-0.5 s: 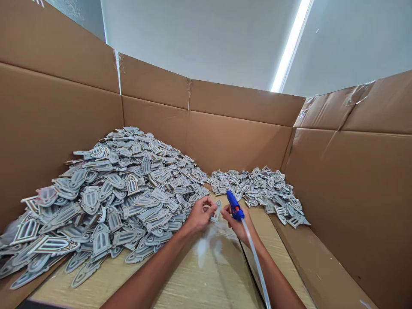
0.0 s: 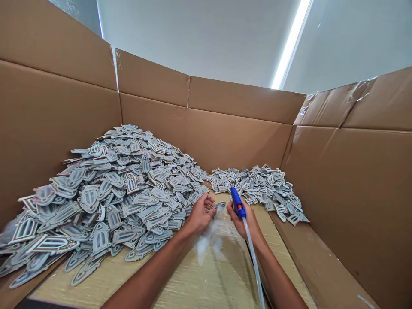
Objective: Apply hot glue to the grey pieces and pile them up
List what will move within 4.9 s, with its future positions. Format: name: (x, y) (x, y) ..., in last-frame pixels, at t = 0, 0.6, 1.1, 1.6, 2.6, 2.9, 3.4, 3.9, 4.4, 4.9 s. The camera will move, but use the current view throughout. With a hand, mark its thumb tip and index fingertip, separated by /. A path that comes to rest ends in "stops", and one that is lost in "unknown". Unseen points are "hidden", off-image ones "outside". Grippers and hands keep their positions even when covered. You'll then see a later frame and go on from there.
blue hot glue gun: (238, 203) (231, 210) (231, 208) (236, 204) (234, 207) (233, 208) (236, 203) (231, 206) (230, 205) (227, 208)
grey arched window piece: (219, 208) (220, 212) (221, 210) (223, 206) (219, 208) (217, 212) (214, 203) (212, 201) stops
left hand: (221, 211)/(215, 204) (223, 212)/(221, 212) (224, 212)/(221, 209) (226, 210)/(225, 212) (224, 206)/(219, 212) (224, 207)/(218, 211) (218, 212)/(216, 203) (217, 207)/(216, 202) (218, 207)/(216, 201) (219, 203)/(212, 199)
right hand: (225, 206)/(228, 209) (230, 216)/(229, 215) (226, 210)/(228, 213) (221, 208)/(230, 212) (219, 211)/(225, 212) (219, 212)/(225, 212) (228, 202)/(223, 207) (226, 205)/(223, 219) (224, 205)/(229, 223) (218, 208)/(222, 220)

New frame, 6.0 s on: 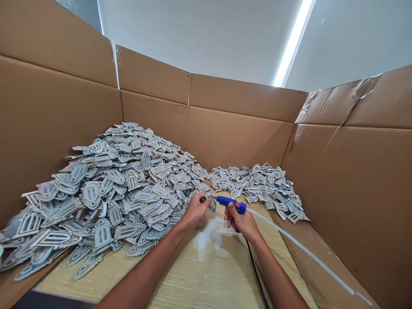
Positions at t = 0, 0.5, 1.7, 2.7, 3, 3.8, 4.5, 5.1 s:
blue hot glue gun: (232, 203) (231, 204) (238, 201) (240, 201) (250, 199) (236, 204) (247, 202) (249, 201)
grey arched window piece: (212, 203) (212, 205) (214, 206) (218, 209) (219, 207) (220, 209) (200, 195) hidden
left hand: (214, 199)/(212, 203) (214, 200)/(213, 203) (219, 201)/(216, 205) (224, 205)/(219, 208) (223, 202)/(219, 208) (225, 206)/(219, 210) (201, 187)/(195, 191) (209, 187)/(210, 193)
right hand: (228, 201)/(225, 215) (227, 201)/(228, 217) (229, 200)/(229, 206) (228, 200)/(230, 204) (237, 195)/(238, 202) (222, 205)/(228, 211) (235, 195)/(236, 203) unknown

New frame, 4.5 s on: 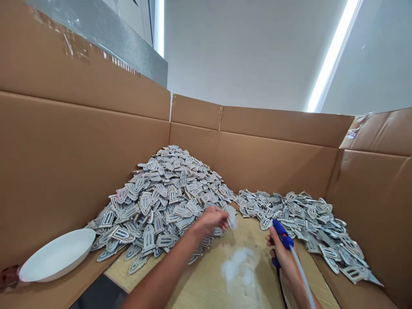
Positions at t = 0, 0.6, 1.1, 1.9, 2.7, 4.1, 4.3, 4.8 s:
blue hot glue gun: (283, 235) (285, 234) (287, 234) (318, 245) (317, 248) (271, 233) stops
grey arched window piece: hidden hidden hidden hidden (357, 295) (256, 239) (253, 240) (251, 234)
left hand: (231, 209)/(226, 213) (239, 210)/(241, 217) (247, 272)/(244, 252) (239, 242)/(242, 242) (238, 237)/(242, 238) (258, 236)/(251, 237) (257, 233)/(248, 235) (255, 232)/(249, 232)

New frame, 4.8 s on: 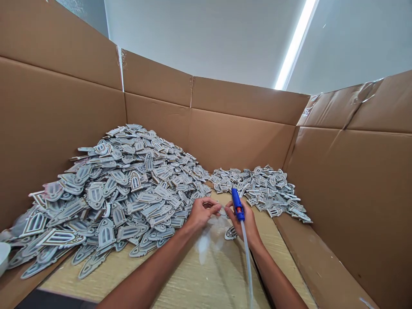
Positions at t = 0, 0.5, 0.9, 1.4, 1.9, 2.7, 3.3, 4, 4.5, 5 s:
blue hot glue gun: (238, 204) (235, 205) (237, 205) (237, 207) (237, 206) (235, 207) (236, 206) (233, 208) (234, 207) (228, 211)
grey arched window piece: (222, 209) (223, 208) (222, 208) (222, 210) (222, 210) (220, 212) (219, 211) (213, 201) stops
left hand: (225, 206)/(220, 207) (225, 209)/(220, 208) (223, 210)/(218, 205) (220, 212)/(221, 208) (220, 213)/(222, 208) (220, 213)/(220, 208) (222, 213)/(223, 210) (225, 206)/(215, 201) stops
right hand: (225, 207)/(227, 207) (224, 208)/(226, 209) (225, 211)/(230, 210) (226, 213)/(231, 212) (226, 211)/(231, 212) (225, 212)/(229, 211) (225, 210)/(230, 209) (227, 206)/(225, 217) (226, 205)/(226, 216) unknown

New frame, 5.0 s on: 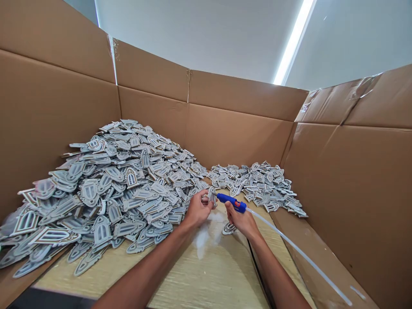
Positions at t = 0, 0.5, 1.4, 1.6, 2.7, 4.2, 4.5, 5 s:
blue hot glue gun: (226, 207) (220, 212) (232, 204) (230, 204) (228, 206) (245, 197) (250, 196) (241, 202)
left hand: (222, 202)/(215, 197) (212, 203)/(212, 200) (216, 197)/(210, 200) (216, 197)/(210, 201) (213, 198)/(209, 201) (204, 180)/(202, 184) (215, 213)/(215, 211) (219, 224)/(217, 216)

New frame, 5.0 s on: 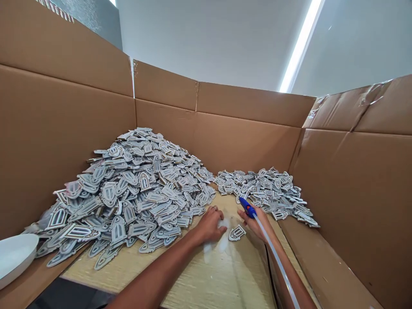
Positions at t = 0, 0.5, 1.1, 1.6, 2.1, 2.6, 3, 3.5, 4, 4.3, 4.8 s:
blue hot glue gun: (248, 209) (246, 211) (250, 207) (242, 207) (238, 208) (249, 205) (240, 208) (251, 205) (249, 205) (241, 209) (238, 210)
grey arched window piece: (237, 233) (232, 227) (234, 217) (225, 213) (225, 206) (223, 210) (230, 231) (235, 234) (224, 212) stops
left hand: (225, 230)/(224, 221) (222, 223)/(222, 222) (220, 212)/(220, 215) (232, 214)/(226, 218) (229, 205)/(225, 208) (223, 212)/(221, 207) (230, 213)/(226, 212) (233, 243)/(232, 232) (227, 209)/(226, 210) (232, 222)/(230, 217) (228, 224)/(231, 224)
right hand: (238, 211)/(243, 215) (240, 225)/(243, 222) (237, 213)/(243, 216) (228, 213)/(233, 214) (222, 213)/(226, 217) (232, 207)/(239, 210) (226, 209)/(232, 213) (236, 204)/(241, 207) (236, 205)/(237, 205) (231, 211)/(230, 210) (230, 214)/(230, 213)

